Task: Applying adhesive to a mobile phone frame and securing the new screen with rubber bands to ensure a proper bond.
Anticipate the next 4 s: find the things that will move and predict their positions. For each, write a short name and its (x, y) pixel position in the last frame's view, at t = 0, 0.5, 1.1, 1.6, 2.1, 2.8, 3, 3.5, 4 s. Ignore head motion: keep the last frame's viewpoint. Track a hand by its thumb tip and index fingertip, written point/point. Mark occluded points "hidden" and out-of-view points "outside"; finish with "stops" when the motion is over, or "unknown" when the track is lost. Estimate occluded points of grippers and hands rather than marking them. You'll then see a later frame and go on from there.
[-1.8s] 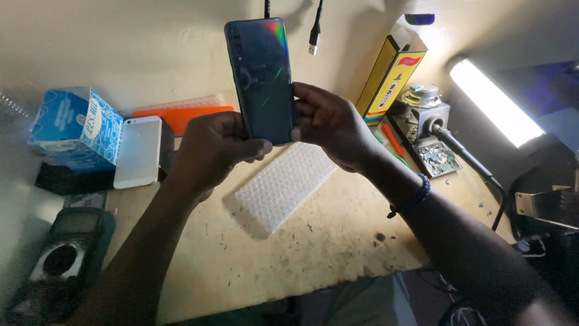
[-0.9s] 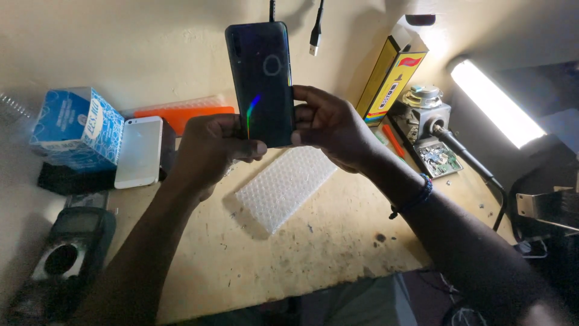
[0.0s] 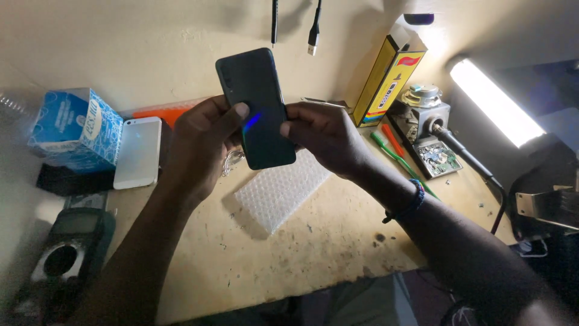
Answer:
dark iridescent smartphone: (257, 109) (258, 112) (269, 148) (267, 153) (251, 128) (253, 115) (255, 115) (268, 129) (272, 135)
left hand: (245, 105)/(250, 97) (249, 108)/(251, 105) (268, 123)/(264, 104) (268, 130)/(259, 116) (236, 104)/(233, 99) (232, 103)/(223, 92) (235, 102)/(224, 93) (257, 117)/(250, 107) (261, 122)/(258, 114)
right hand: (282, 129)/(272, 122) (285, 122)/(272, 121) (280, 136)/(277, 137) (274, 140)/(268, 140) (279, 134)/(271, 129) (288, 116)/(289, 102) (291, 114)/(291, 102) (291, 114)/(292, 102) (285, 119)/(290, 107)

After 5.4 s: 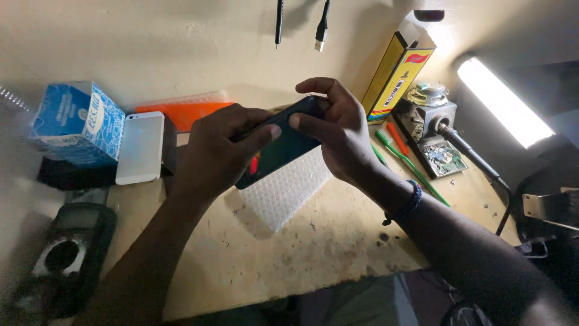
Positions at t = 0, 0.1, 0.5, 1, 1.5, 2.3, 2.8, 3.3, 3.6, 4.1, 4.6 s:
dark iridescent smartphone: (279, 143) (277, 138) (267, 130) (266, 130) (266, 126) (295, 167) (294, 178) (279, 191) stops
left hand: (270, 129)/(272, 118) (269, 123)/(270, 115) (252, 111)/(254, 105) (254, 110)/(254, 105) (283, 148)/(254, 111) (305, 202)/(280, 149) (293, 209)/(286, 157) (287, 187)/(287, 156) (268, 147)/(270, 147) (241, 137)/(228, 145) (212, 111)/(207, 125)
right hand: (290, 120)/(299, 85) (292, 114)/(298, 79) (316, 125)/(289, 81) (308, 127)/(288, 84) (294, 125)/(284, 86) (314, 139)/(301, 127) (315, 157)/(310, 152) (314, 164)/(317, 162) (282, 128)/(277, 125) (83, 102)/(42, 111) (71, 113)/(61, 123)

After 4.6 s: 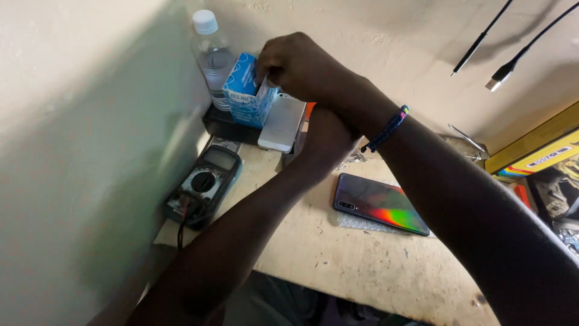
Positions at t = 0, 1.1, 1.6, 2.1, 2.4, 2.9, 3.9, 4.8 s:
blue patterned cardboard box: (250, 91) (395, 108) (390, 120) (390, 117) (389, 122) (389, 115) (393, 121) (401, 100)
yellow rubber band: hidden hidden hidden hidden hidden hidden (470, 111) (511, 102)
left hand: (363, 111)/(355, 121) (406, 140)/(398, 87) (387, 138)/(402, 92) (393, 143)/(398, 97) (381, 135)/(400, 96) (371, 128)/(398, 89) (386, 149)/(384, 102) (402, 137)/(385, 91)
right hand: (264, 77)/(255, 82) (458, 113)/(421, 110) (425, 146)/(403, 143) (443, 147)/(400, 134) (430, 139)/(402, 135) (409, 158)/(390, 125) (475, 93)/(479, 88) (485, 106)/(476, 99)

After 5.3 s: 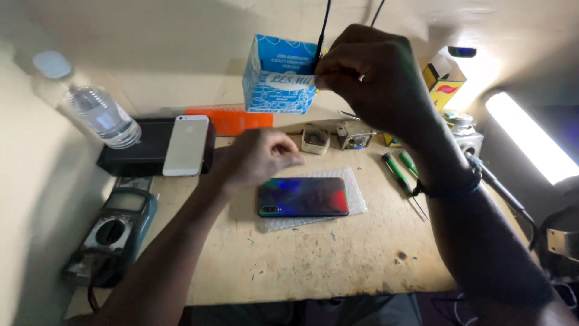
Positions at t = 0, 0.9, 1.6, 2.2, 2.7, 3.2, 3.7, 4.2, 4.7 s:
dark iridescent smartphone: (303, 197) (303, 197) (303, 197) (303, 197) (303, 197) (303, 197) (303, 197) (309, 196) (313, 180)
blue patterned cardboard box: (281, 77) (136, 123) stops
yellow rubber band: hidden hidden (200, 95) (299, 115) (317, 156) (319, 141) (334, 143) (336, 125) (333, 126)
left hand: (304, 161)/(298, 159) (314, 188)/(305, 171) (297, 141)/(296, 145) (294, 127)/(294, 129) (301, 148)/(305, 138) (290, 137)/(292, 132) (289, 152)/(293, 148) (323, 213)/(323, 180) (326, 209)/(327, 159)
right hand: (314, 75)/(314, 75) (153, 100)/(147, 100) (193, 81)/(186, 83) (316, 127)/(313, 121) (320, 147)/(314, 140) (325, 142)/(320, 130) (332, 129)/(326, 119) (345, 118)/(339, 111) (350, 119)/(340, 113)

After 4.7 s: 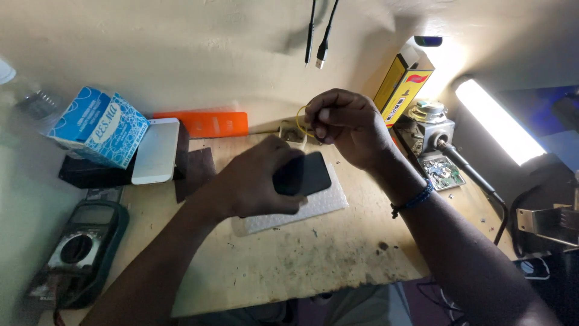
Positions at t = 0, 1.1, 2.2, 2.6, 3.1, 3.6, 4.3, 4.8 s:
dark iridescent smartphone: (289, 178) (257, 143) (238, 142) (282, 158) (272, 146) (285, 147) (267, 138) (262, 155)
yellow rubber band: (305, 121) (302, 116) (286, 104) (290, 136) (268, 130) (286, 144) (268, 131) (268, 118)
left hand: (303, 207)/(302, 156) (266, 126)/(277, 91) (241, 107)/(268, 101) (303, 160)/(290, 164) (274, 148)/(269, 131) (283, 154)/(284, 129) (293, 158)/(252, 115) (287, 130)/(284, 101)
right hand: (322, 114)/(311, 109) (317, 118)/(298, 103) (327, 111)/(322, 109) (291, 129)/(286, 129) (271, 149)/(274, 140) (296, 131)/(287, 127) (276, 158)/(272, 148) (289, 131)/(286, 130)

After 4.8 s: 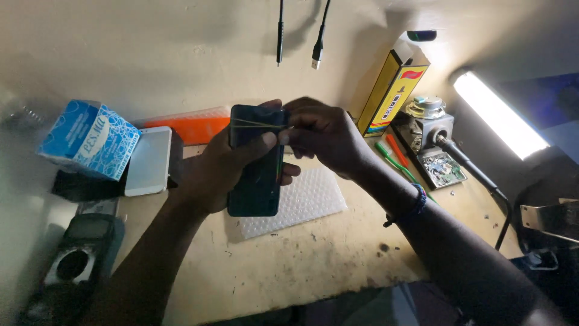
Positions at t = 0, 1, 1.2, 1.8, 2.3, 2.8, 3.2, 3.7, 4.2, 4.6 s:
dark iridescent smartphone: (256, 161) (249, 153) (248, 152) (247, 159) (265, 213) (247, 155) (242, 150) (262, 181) stops
yellow rubber band: (260, 124) (267, 112) (264, 112) (271, 120) (284, 171) (260, 116) (259, 109) (285, 153) (276, 144) (268, 135)
left hand: (277, 138)/(276, 105) (260, 121)/(278, 128) (257, 119)/(277, 129) (249, 125)/(280, 135) (303, 184)/(303, 210) (257, 119)/(268, 127) (232, 104)/(267, 122) (277, 149)/(293, 157) (283, 188)/(282, 207) (290, 147)/(287, 163)
right hand: (282, 136)/(279, 135) (350, 109)/(336, 119) (342, 103)/(329, 123) (314, 120)/(328, 126) (285, 150)/(286, 158) (309, 122)/(305, 107) (309, 141)/(314, 147) (298, 140)/(315, 144) (260, 172)/(273, 184) (295, 142)/(274, 111)

